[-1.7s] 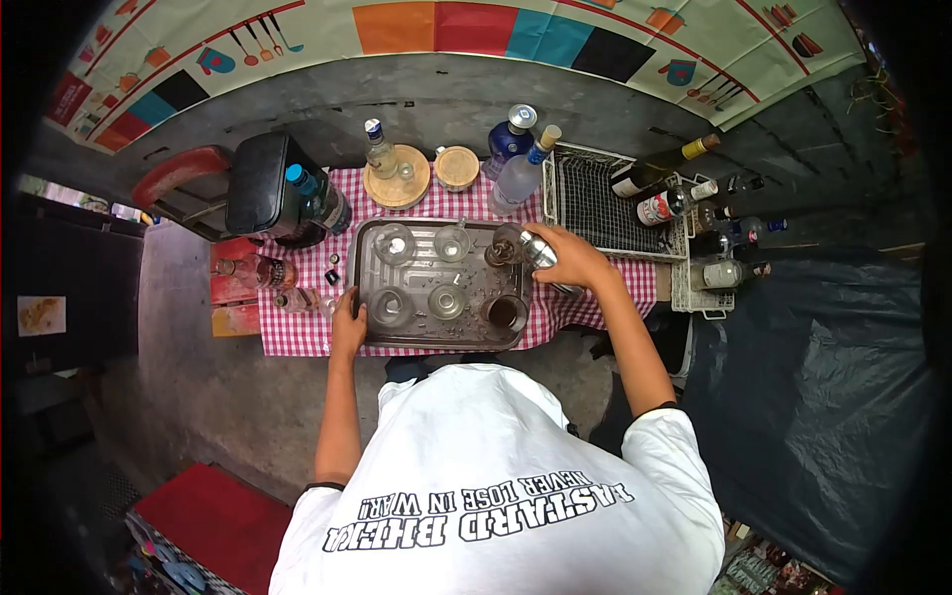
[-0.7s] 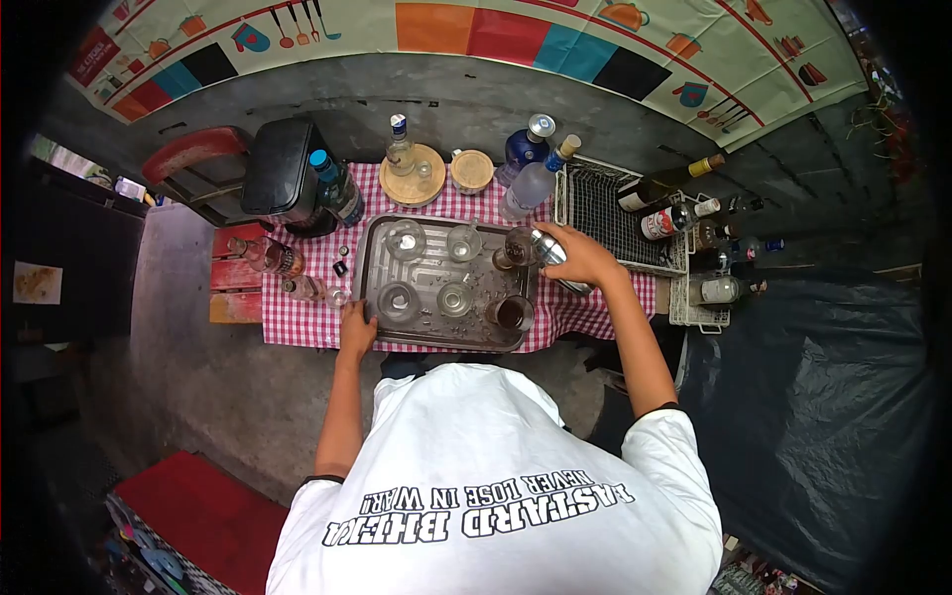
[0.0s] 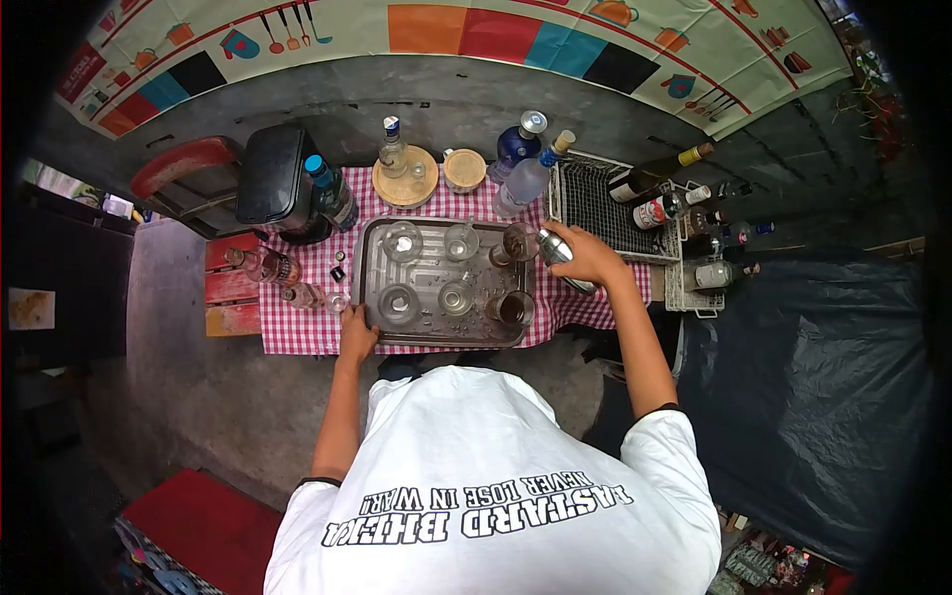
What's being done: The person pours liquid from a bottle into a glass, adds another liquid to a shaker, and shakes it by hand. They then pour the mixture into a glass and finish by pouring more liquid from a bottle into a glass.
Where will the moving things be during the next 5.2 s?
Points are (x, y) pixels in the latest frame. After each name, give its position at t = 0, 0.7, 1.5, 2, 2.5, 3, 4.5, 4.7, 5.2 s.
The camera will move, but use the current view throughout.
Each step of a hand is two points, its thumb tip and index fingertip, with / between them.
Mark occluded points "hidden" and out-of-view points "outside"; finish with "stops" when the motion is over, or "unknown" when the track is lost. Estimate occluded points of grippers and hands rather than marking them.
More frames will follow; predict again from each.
steel cocktail shaker cup: (577, 277) (568, 287) (571, 296) (563, 280) (574, 285) (568, 271) hidden hidden (571, 254)
steel shaker strainer lid: (555, 248) (542, 259) (551, 265) (538, 250) (550, 258) (541, 241) (524, 236) (522, 236) (539, 234)
left hand: (375, 328)/(363, 304) (372, 326)/(361, 302) (375, 318)/(363, 296) (373, 307)/(362, 290) (374, 303)/(361, 292) (376, 302)/(361, 290) (379, 288)/(361, 286) stops
right hand: (554, 273)/(545, 224) (542, 284)/(532, 234) (546, 288)/(543, 240) (536, 274)/(530, 226) (547, 279)/(543, 233) (539, 266)/(532, 220) (535, 267)/(515, 229) (534, 267)/(514, 231) (545, 262)/(534, 220)

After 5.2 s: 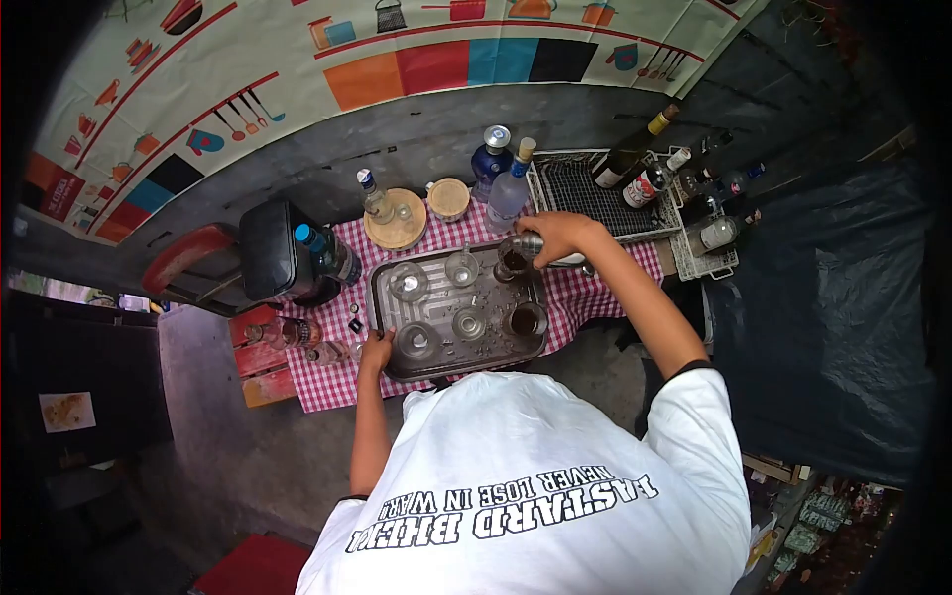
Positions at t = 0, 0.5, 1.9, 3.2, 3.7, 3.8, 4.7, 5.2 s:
steel cocktail shaker cup: (565, 254) (556, 286) (528, 334) (525, 353) (462, 352) (457, 350) (426, 323) (460, 313)
steel shaker strainer lid: (530, 244) (555, 248) (538, 317) (545, 326) (469, 325) (463, 322) (437, 296) (503, 263)
small steel shaker cap: hidden (608, 262) (585, 265) (559, 310) (524, 299) (519, 297) (449, 275) (527, 234)
left hand: (392, 327)/(379, 332) (440, 317)/(416, 294) (551, 343)/(516, 296) (545, 379)/(516, 314) (470, 387)/(463, 309) (464, 382)/(453, 306) (443, 358)/(429, 286) (457, 351)/(471, 283)
right hand: (542, 269)/(522, 232) (545, 287)/(558, 232) (584, 275)/(584, 259) (556, 316)/(548, 301) (471, 299)/(476, 296) (463, 297)/(466, 294) (427, 291)/(424, 281) (525, 241)/(503, 235)

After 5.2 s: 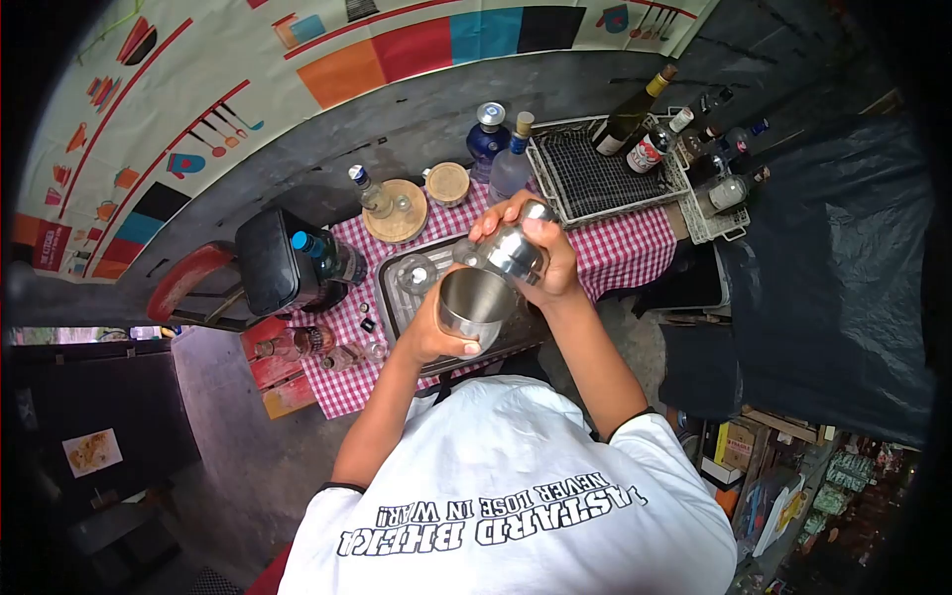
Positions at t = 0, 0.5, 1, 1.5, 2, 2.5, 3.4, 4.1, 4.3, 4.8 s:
steel cocktail shaker cup: (474, 306) (495, 284) (529, 294) (549, 287) (552, 294) (472, 332) (390, 318) (372, 333) (375, 328) (380, 322)
steel shaker strainer lid: (515, 251) (611, 242) (599, 243) stops
small steel shaker cap: (537, 217) (622, 229) (602, 238) stops
left hand: (475, 348)/(482, 273) (532, 320)/(477, 251) (564, 317)/(501, 266) (570, 304)/(524, 255) (577, 317)/(527, 263) (496, 360)/(441, 310) (344, 391)/(320, 369) (321, 375)/(290, 352) (320, 364)/(282, 340) (323, 343)/(298, 331)
right hand: (536, 224)/(512, 220) (614, 222)/(610, 221) (591, 250)/(599, 228) (613, 258)/(621, 216) (598, 296)/(585, 238) (488, 363)/(448, 295) (403, 337)/(384, 299) (373, 349)/(356, 315) (359, 378)/(341, 342) (380, 350)/(369, 314)

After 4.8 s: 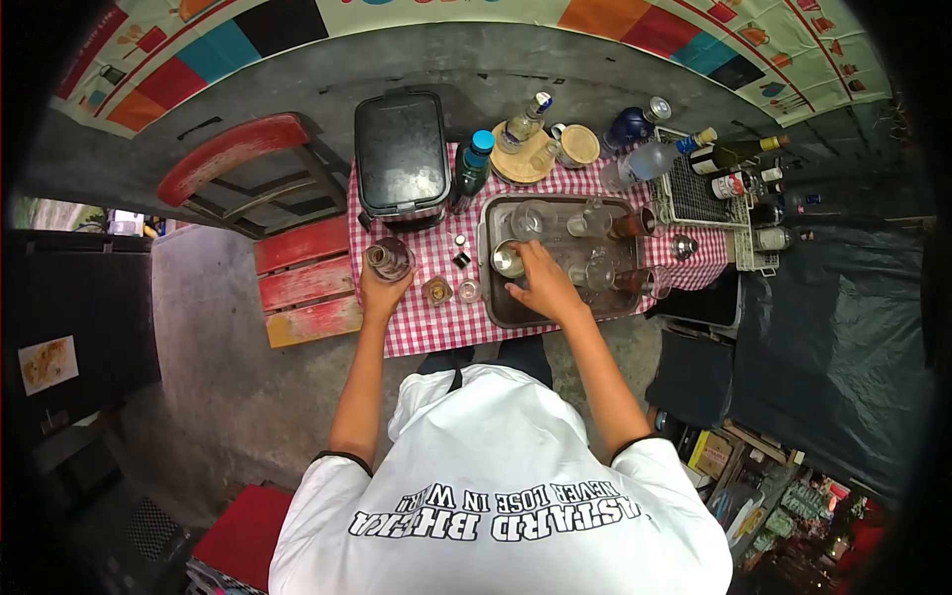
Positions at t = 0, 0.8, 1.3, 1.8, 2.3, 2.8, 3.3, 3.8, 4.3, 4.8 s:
clear bottle of amber liquor: (388, 260) (350, 320) (362, 322) (441, 322) (535, 329) (598, 337) (619, 349) (629, 356) stops
clear shot glass: (469, 292) (468, 284) (495, 308) (582, 300) (655, 303) (684, 310) (691, 318) (686, 323) stops
left hand: (415, 269)/(384, 248) (386, 333)/(350, 303) (401, 349)/(355, 302) (462, 368)/(437, 297) (521, 381)/(511, 315) (588, 384)/(580, 326) (611, 395)/(603, 341) (621, 403)/(612, 354) stops
right hand: (508, 290)/(509, 248) (470, 297)/(459, 276) (495, 328)/(493, 297) (570, 327)/(573, 280) (647, 334)/(649, 279) (675, 336)/(681, 289) (684, 342)/(688, 299) (679, 346)/(684, 304) stops

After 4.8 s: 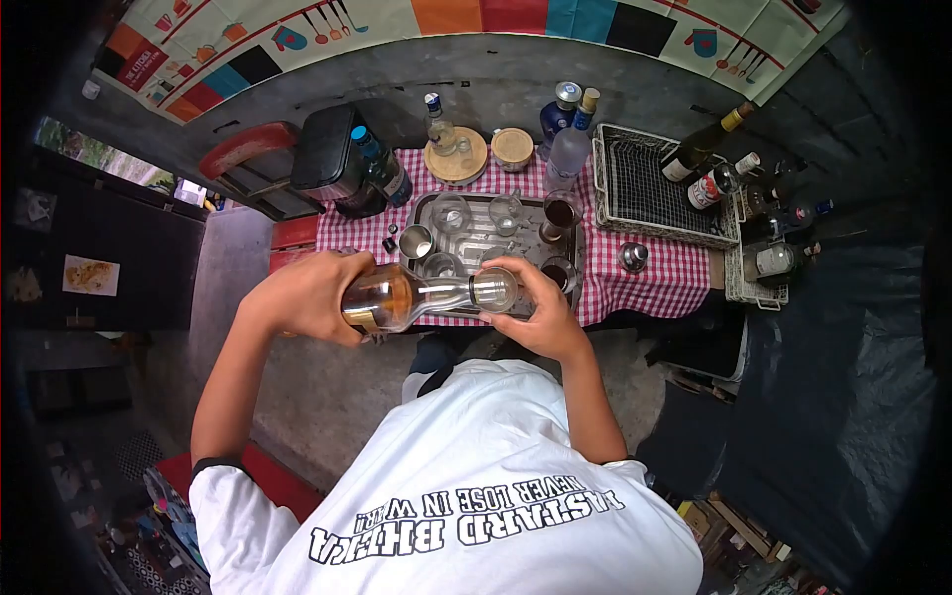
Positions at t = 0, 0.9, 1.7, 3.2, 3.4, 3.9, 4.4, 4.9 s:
clear bottle of amber liquor: (385, 297) (386, 296) (380, 298) (286, 235) (286, 224) (323, 229) (327, 235) (323, 241)
clear shot glass: (497, 290) (497, 289) (491, 287) (401, 229) (412, 239) (423, 244) (422, 238) (417, 233)
left hand: (355, 336)/(360, 286) (354, 333)/(359, 284) (347, 337)/(356, 282) (307, 258)/(286, 220) (306, 240)/(288, 214) (333, 245)/(321, 218) (339, 251)/(325, 223) (338, 254)/(315, 223)
right hand: (485, 318)/(486, 265) (484, 317)/(486, 263) (478, 315)/(476, 264) (388, 251)/(397, 213) (399, 254)/(411, 225) (409, 256)/(428, 236) (411, 250)/(431, 228) (409, 247)/(427, 226)

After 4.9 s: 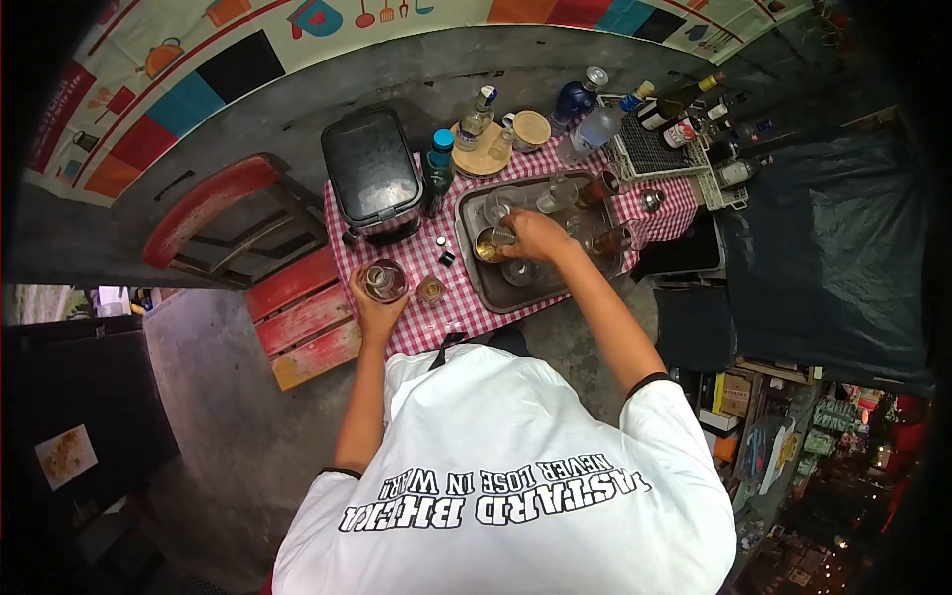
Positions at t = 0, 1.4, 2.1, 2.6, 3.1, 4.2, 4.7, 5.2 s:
clear bottle of amber liquor: (384, 281) (527, 285) (580, 289) (587, 289) (581, 293) (573, 301) (542, 310) (457, 289)
clear shot glass: (503, 235) (610, 243) (642, 254) (640, 253) (633, 258) (629, 263) (607, 268) (581, 255)
left hand: (411, 289)/(363, 265) (539, 326)/(517, 264) (582, 330)/(564, 275) (589, 329)/(570, 271) (582, 337)/(562, 281) (576, 346)/(552, 288) (542, 358)/(521, 297) (467, 334)/(450, 256)
right hand: (504, 252)/(508, 226) (608, 272)/(598, 224) (640, 281)/(635, 238) (638, 281)/(633, 237) (631, 284)/(625, 239) (626, 291)/(619, 248) (605, 299)/(596, 250) (569, 289)/(564, 234)

